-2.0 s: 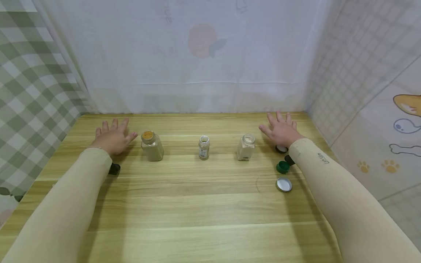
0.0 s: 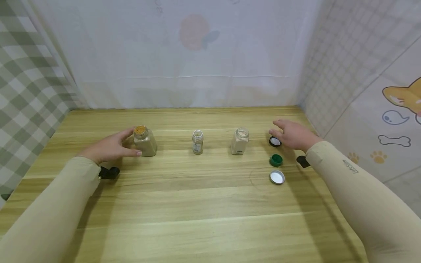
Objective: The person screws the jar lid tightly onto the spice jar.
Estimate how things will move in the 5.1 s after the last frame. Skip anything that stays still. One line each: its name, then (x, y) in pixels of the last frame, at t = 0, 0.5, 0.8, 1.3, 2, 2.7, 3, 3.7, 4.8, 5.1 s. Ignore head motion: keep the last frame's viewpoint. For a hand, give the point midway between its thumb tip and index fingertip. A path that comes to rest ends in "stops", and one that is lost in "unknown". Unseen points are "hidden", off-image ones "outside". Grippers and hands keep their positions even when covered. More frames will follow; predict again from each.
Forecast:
left hand: (143, 139) (151, 141) stops
right hand: (276, 127) (275, 130) (277, 132) (276, 133) (275, 135) (277, 142) (275, 147) (275, 167) (284, 185) (284, 184)

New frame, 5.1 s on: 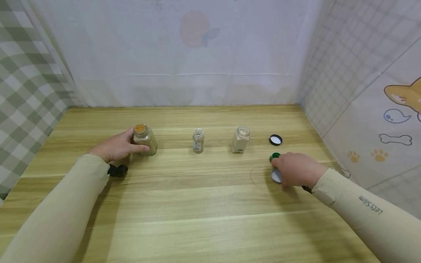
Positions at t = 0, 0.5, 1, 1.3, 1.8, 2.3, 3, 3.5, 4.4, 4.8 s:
silver metal jar lid: (277, 176) (276, 176) (275, 176) (275, 175) (268, 171) (252, 166) (218, 155) (199, 146) (176, 137) (167, 134)
right hand: (285, 182) (284, 181) (284, 181) (283, 179) (275, 175) (258, 170) (221, 159) (202, 149) (179, 141) (171, 137)

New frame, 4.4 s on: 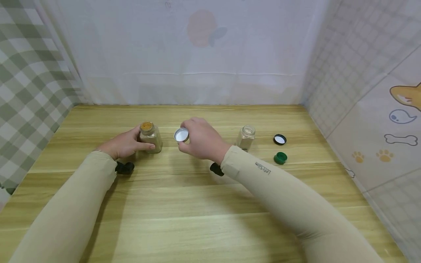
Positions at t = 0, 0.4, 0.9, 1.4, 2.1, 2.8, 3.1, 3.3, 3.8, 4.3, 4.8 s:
silver metal jar lid: (182, 135) (173, 132) (166, 128) (163, 126) (160, 127) (159, 125) (158, 125) (156, 124) (150, 125) (145, 125) (146, 126)
right hand: (185, 139) (177, 135) (170, 131) (167, 129) (164, 130) (160, 127) (158, 127) (156, 127) (153, 129) (150, 130) (149, 131)

